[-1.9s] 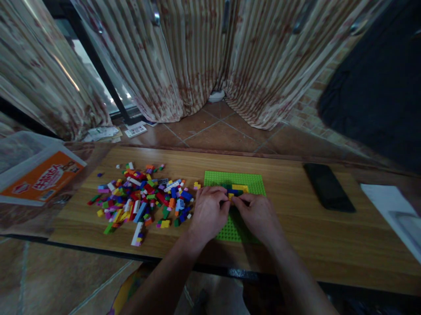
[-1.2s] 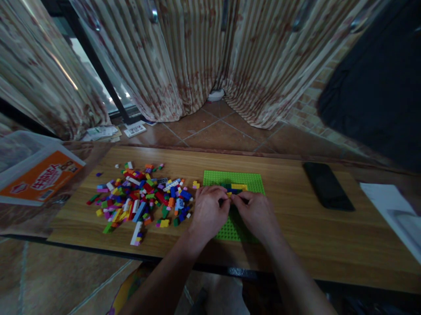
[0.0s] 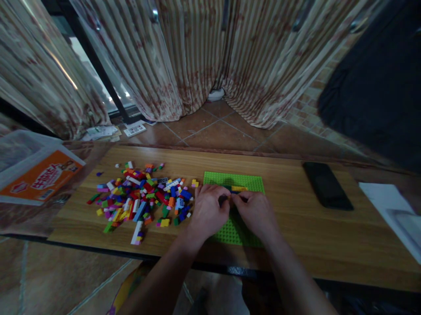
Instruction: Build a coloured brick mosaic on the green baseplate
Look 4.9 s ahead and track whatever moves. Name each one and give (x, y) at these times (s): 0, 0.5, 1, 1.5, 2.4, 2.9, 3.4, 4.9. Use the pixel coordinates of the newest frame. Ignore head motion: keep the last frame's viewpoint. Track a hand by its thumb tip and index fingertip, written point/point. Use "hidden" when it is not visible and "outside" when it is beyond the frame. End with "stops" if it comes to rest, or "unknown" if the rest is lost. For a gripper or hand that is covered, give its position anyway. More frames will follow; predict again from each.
left hand: (225, 201)/(231, 198) (225, 207)/(232, 198) (224, 206)/(230, 202) (228, 200)/(231, 200) (230, 200)/(228, 203) (218, 184)/(220, 193) (227, 201)/(228, 206) (172, 189)/(179, 204)
right hand: (234, 194)/(233, 204) (234, 193)/(234, 203) (234, 195)/(233, 204) (251, 185)/(247, 194) (246, 187)/(243, 194) (232, 185)/(231, 190) (177, 207)/(181, 206) unknown

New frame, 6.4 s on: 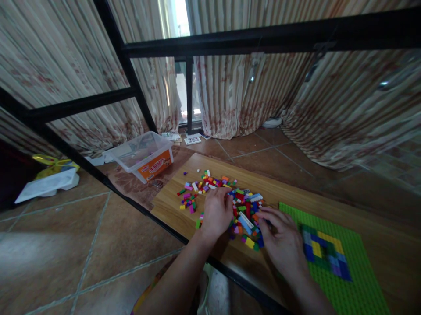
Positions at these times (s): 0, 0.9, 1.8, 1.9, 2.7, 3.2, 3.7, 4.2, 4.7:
small orange brick: hidden hidden (276, 217) (274, 217) (294, 222) (343, 247) (329, 252) (327, 252) hidden
left hand: (229, 196)/(232, 191) (212, 181)/(215, 180) (272, 213)/(273, 211) (269, 210)/(269, 206) (298, 222)/(287, 212) (318, 235)/(317, 230) (316, 230)/(318, 228) (319, 234)/(323, 230) (316, 231)/(323, 229)
right hand: (260, 218)/(255, 216) (271, 220)/(265, 217) (269, 225)/(268, 205) (268, 225)/(267, 205) (288, 226)/(280, 217) (343, 251)/(333, 244) (330, 255)/(321, 250) (328, 251)/(322, 249) (327, 252)/(319, 250)

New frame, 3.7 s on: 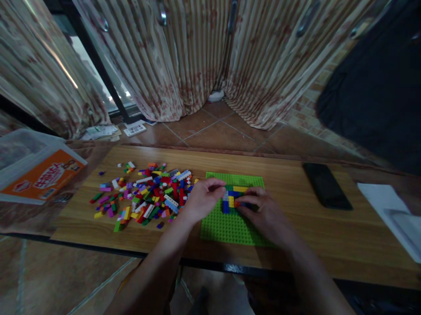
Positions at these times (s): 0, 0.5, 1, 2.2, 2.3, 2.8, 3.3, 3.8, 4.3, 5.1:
left hand: (226, 191)/(229, 187) (230, 193)/(233, 188) (227, 191)/(233, 187) (151, 160)/(153, 159) (146, 160)/(148, 160) (160, 173)/(161, 168) (163, 179)/(169, 176) (170, 183)/(177, 183) (128, 177)/(129, 171) (108, 189)/(116, 183)
right hand: (239, 206)/(234, 204) (239, 203)/(235, 203) (239, 203)/(235, 204) (194, 205)/(190, 203) (192, 206)/(189, 203) (187, 206)/(186, 200) (192, 205)/(188, 203) (192, 206)/(191, 204) stops

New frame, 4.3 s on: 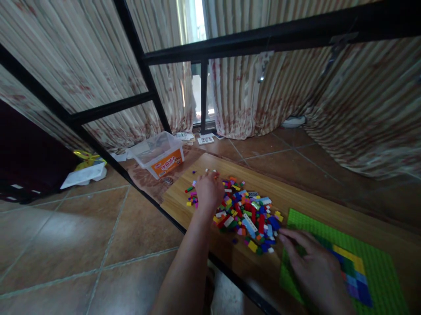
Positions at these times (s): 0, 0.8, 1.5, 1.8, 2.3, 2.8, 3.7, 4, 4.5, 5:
small light blue brick: hidden hidden hidden (282, 212) (287, 212) (276, 208) (275, 209) (281, 215) (340, 250) (341, 260)
left hand: (218, 181)/(218, 175) (200, 184)/(203, 181) (222, 183)/(219, 175) (286, 217)/(286, 206) (290, 215)/(289, 205) (279, 209)/(279, 203) (277, 209)/(279, 204) (283, 215)/(285, 211) (307, 230)/(304, 227) (315, 234)/(313, 231)
right hand: (282, 237)/(278, 234) (279, 235)/(274, 234) (278, 231)/(269, 229) (284, 221)/(277, 215) (291, 221)/(283, 216) (277, 224)/(276, 213) (281, 228)/(273, 225) (282, 227)/(282, 215) (340, 253)/(333, 246) (343, 265)/(336, 256)

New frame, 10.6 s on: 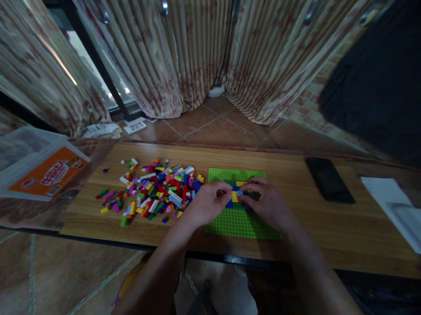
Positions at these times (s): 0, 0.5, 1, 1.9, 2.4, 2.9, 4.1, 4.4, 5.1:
small light blue brick: (239, 193) (229, 193) (230, 200) hidden hidden hidden (239, 195) stops
right hand: (242, 195)/(238, 193) (246, 194)/(241, 190) (245, 193)/(241, 189) (245, 192)/(238, 187) (244, 190)/(239, 186) (244, 190)/(239, 186) (238, 183)/(239, 188) (239, 183)/(239, 187) (253, 172)/(251, 177)

